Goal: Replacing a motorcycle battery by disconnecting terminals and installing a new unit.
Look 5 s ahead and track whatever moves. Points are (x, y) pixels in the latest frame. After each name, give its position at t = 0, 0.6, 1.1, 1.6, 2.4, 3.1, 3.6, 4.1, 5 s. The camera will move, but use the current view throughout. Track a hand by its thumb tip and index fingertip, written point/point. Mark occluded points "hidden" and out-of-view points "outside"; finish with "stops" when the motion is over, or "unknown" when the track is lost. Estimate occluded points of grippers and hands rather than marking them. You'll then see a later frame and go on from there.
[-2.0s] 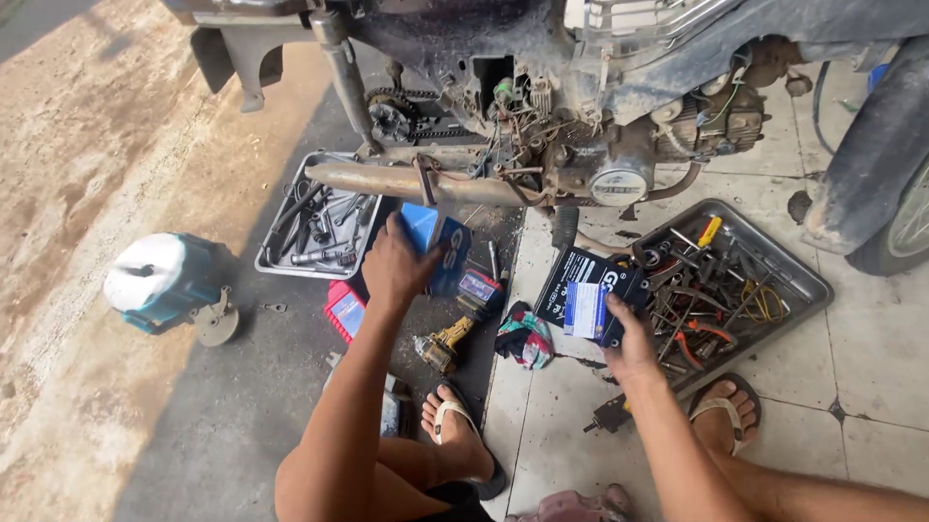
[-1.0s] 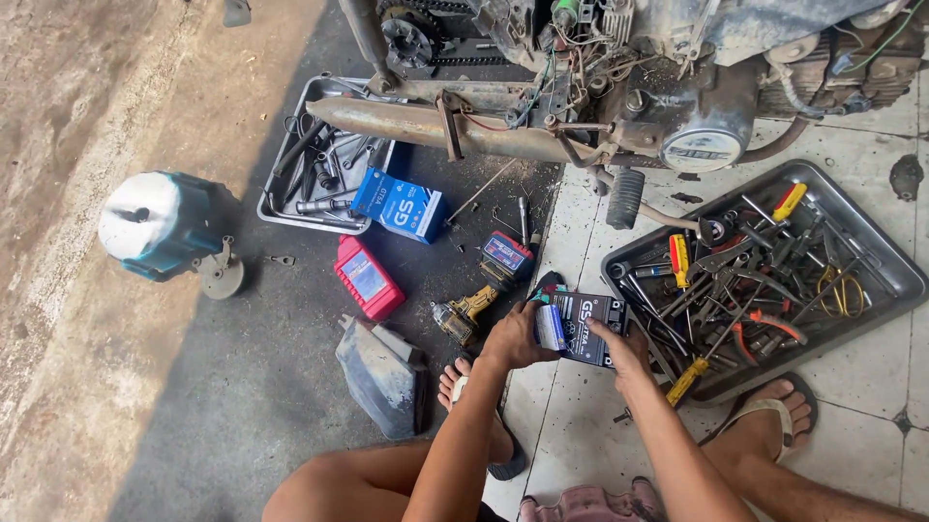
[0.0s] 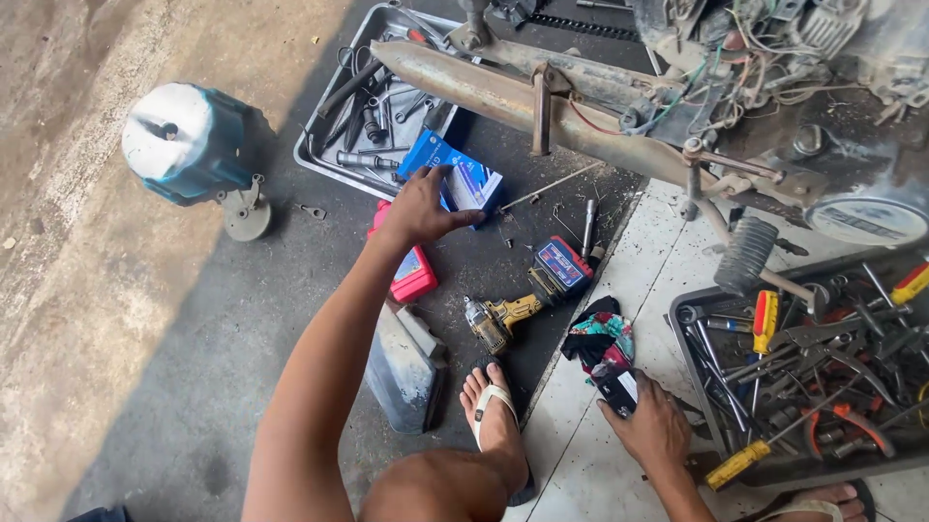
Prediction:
black motorcycle battery: (618, 391) (623, 403) (623, 400) (621, 394) (608, 357) (627, 363) stops
blue cardboard battery box: (451, 177) (454, 170) (490, 211) (470, 184) (454, 197) stops
blue and white paper card: (462, 188) (414, 170) (469, 221) hidden hidden hidden hidden hidden hidden
small clear plastic bag of terminal bolts: hidden hidden hidden hidden (610, 356) (646, 360) (643, 366) hidden hidden
left hand: (482, 218)/(444, 167) (430, 166)/(418, 168) (482, 236)/(466, 203) (471, 214)/(466, 214) (600, 403)/(599, 319) (605, 392)/(636, 321) (596, 376)/(629, 324) (594, 372)/(629, 323) (595, 380)/(630, 326)
right hand: (600, 403)/(641, 376) (606, 411)/(644, 387) (603, 407)/(648, 390) (604, 402)/(640, 379) (599, 361)/(621, 354) (637, 370)/(647, 360) (634, 370)/(643, 364) (639, 366)/(643, 359) (645, 370)/(647, 364)

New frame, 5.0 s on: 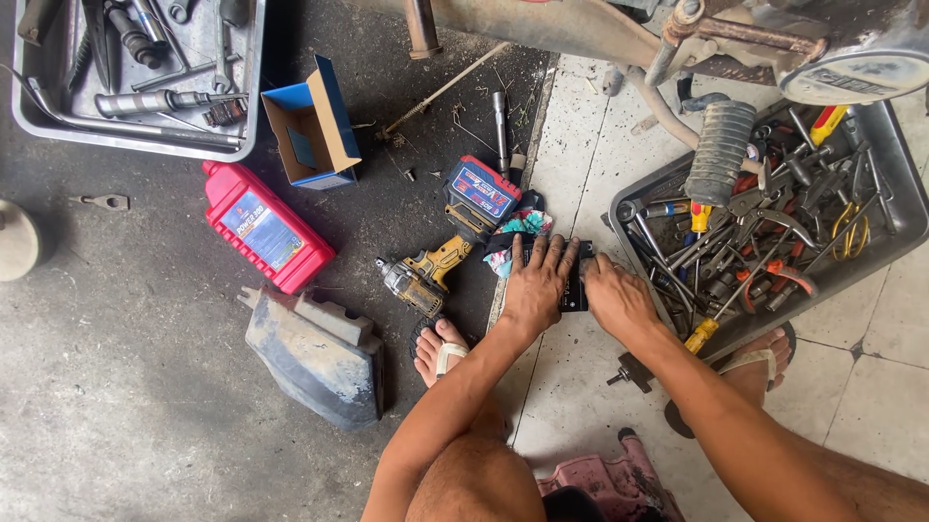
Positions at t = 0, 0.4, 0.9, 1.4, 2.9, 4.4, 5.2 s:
black motorcycle battery: (568, 276) (570, 275) (576, 283) (579, 240) stops
small clear plastic bag of terminal bolts: hidden (621, 299) (632, 280) (597, 268) outside outside hidden
left hand: (546, 309)/(572, 243) (544, 301)/(574, 242) (575, 318)/(567, 261) (606, 278)/(606, 257) outside outside/(922, 199) (907, 73)/(841, 104)
right hand: (592, 281)/(592, 272) (642, 294)/(641, 297) (665, 271)/(663, 269) (635, 264)/(641, 258) outside outside (736, 425)/(729, 401)

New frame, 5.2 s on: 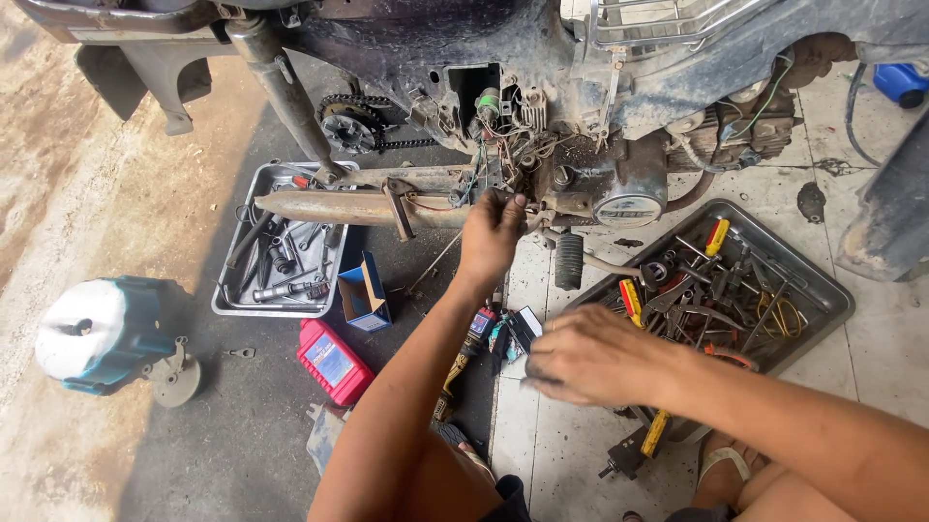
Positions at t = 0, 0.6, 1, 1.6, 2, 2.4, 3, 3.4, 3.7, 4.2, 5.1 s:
left hand: (521, 198)/(523, 213) (554, 260)/(556, 262) (555, 282)/(558, 277) (545, 280)/(547, 272) (497, 233)/(507, 244) (525, 254)/(555, 231) (502, 275)/(545, 251) (487, 300)/(506, 295) (483, 336)/(490, 341) (489, 329)/(497, 330) (491, 332)/(498, 334)
right hand: (536, 372)/(544, 368) (565, 213)/(534, 243) (595, 255)/(569, 268) (591, 257)/(560, 272) (541, 233)/(534, 271) (553, 277)/(545, 267) (588, 312)/(587, 309) (561, 324)/(559, 320) (532, 337)/(530, 330) (524, 325)/(525, 319) (524, 356)/(515, 321)

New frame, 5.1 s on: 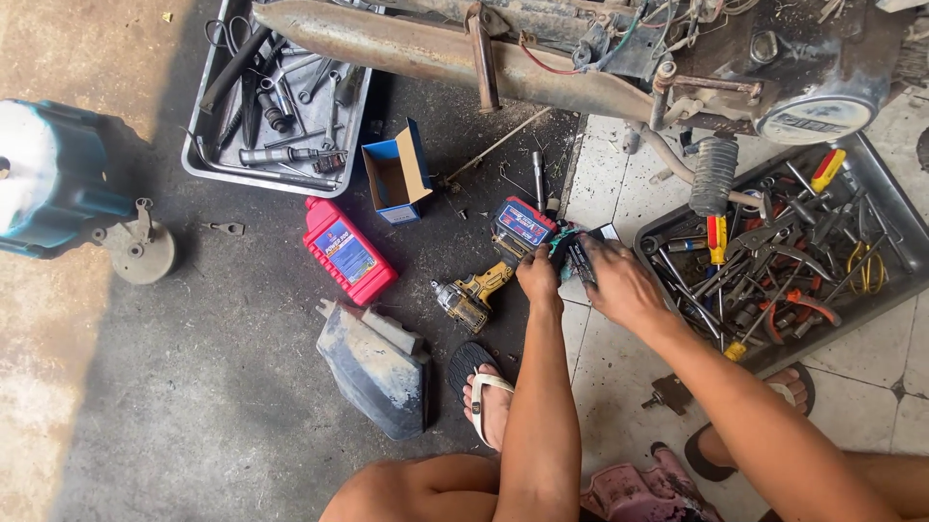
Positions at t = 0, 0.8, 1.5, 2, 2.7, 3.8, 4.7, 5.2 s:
black motorcycle battery: (592, 257) (615, 269) (641, 277) (673, 268) (833, 145) (806, 153) (804, 177) (812, 184)
red battery lead with wire bundle: (547, 67) (547, 67) (547, 67) (547, 67) (547, 67) outside outside outside
left hand: (541, 245)/(548, 248) (574, 279)/(575, 283) (567, 280)/(565, 274) (601, 229)/(613, 227) (599, 146)/(575, 152) outside outside outside
right hand: (592, 282)/(588, 240) (612, 296)/(643, 273) (676, 293)/(666, 284) (696, 329)/(726, 294) (860, 201)/(906, 134) (849, 207)/(872, 124) (850, 233)/(877, 137) (860, 242)/(901, 142)

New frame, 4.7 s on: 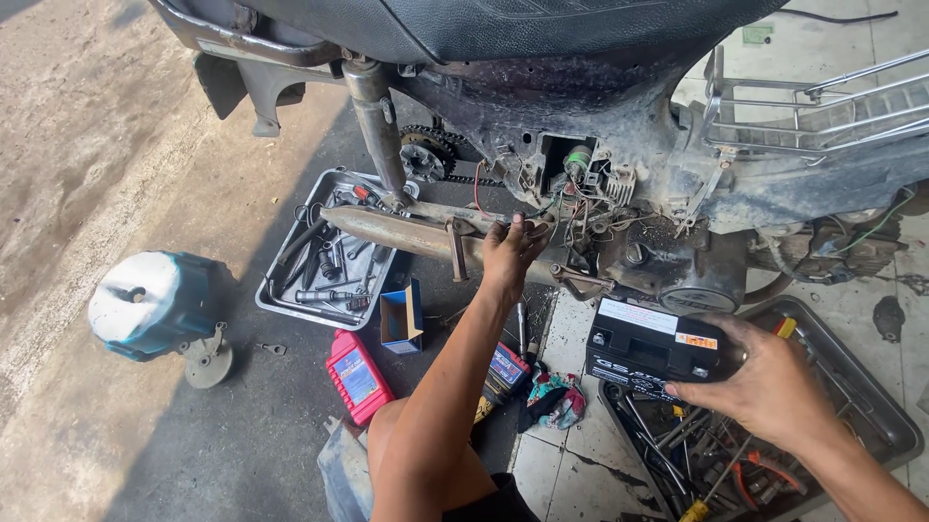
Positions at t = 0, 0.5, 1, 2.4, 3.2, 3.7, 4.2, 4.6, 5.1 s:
black motorcycle battery: (656, 351) (668, 356) (669, 369) (679, 375) (701, 285) (710, 285) (738, 284) (724, 287) (719, 253)
green cylindrical relay with wires: (578, 160) (569, 193) (561, 193) (567, 195) (564, 192) (610, 197) (593, 258) stops
red battery lead with wire bundle: (478, 186) (519, 205) (478, 234) hidden hidden hidden hidden hidden hidden
left hand: (515, 218)/(519, 220) (577, 236)/(568, 240) (545, 235)/(514, 211) (525, 216)/(506, 198) (537, 219)/(563, 183) (610, 216)/(607, 174) (550, 240)/(547, 246) (595, 202)/(577, 222) (605, 175)/(594, 187)
right hand: (679, 398)/(695, 327) (693, 406)/(718, 331) (701, 421)/(713, 345) (706, 423)/(719, 351) (723, 326)/(751, 268) (731, 327)/(760, 272) (759, 336)/(789, 266) (745, 333)/(779, 280) (739, 298)/(769, 243)

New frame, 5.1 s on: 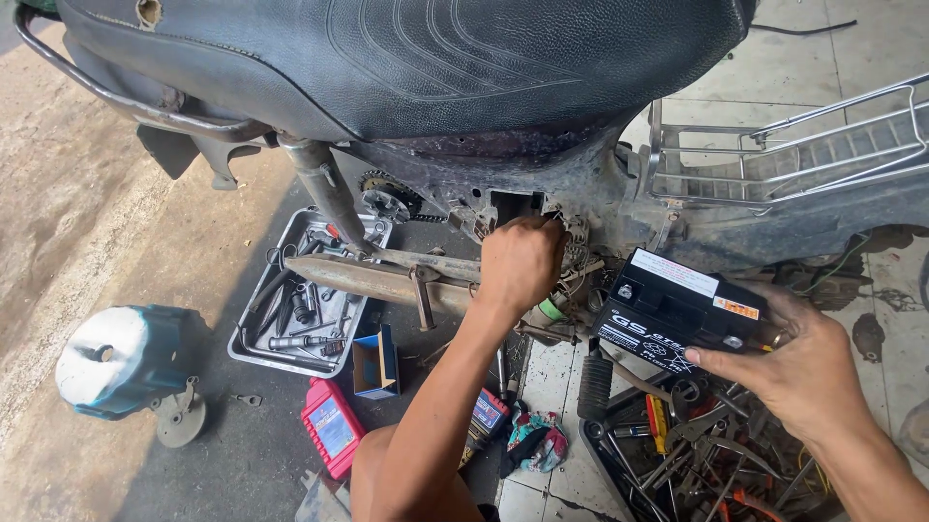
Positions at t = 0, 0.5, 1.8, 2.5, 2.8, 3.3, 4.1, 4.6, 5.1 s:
black motorcycle battery: (679, 315) (665, 306) (426, 313) (502, 250) (507, 241) (507, 238) (502, 242) (493, 255) (499, 239)
left hand: (559, 235)/(549, 246) (518, 269)/(514, 243) (432, 346)/(396, 313) (520, 283)/(476, 267) (522, 276)/(475, 255) (516, 272)/(466, 241) (504, 272)/(469, 237) (510, 266)/(464, 236) (509, 264)/(458, 234)
right hand: (701, 365)/(730, 303) (687, 348)/(752, 284) (519, 302)/(525, 251) (561, 272)/(558, 267) (528, 279)/(526, 277) (509, 276)/(514, 268) (507, 264)/(515, 260) (518, 340)/(514, 340) (551, 500)/(552, 496)

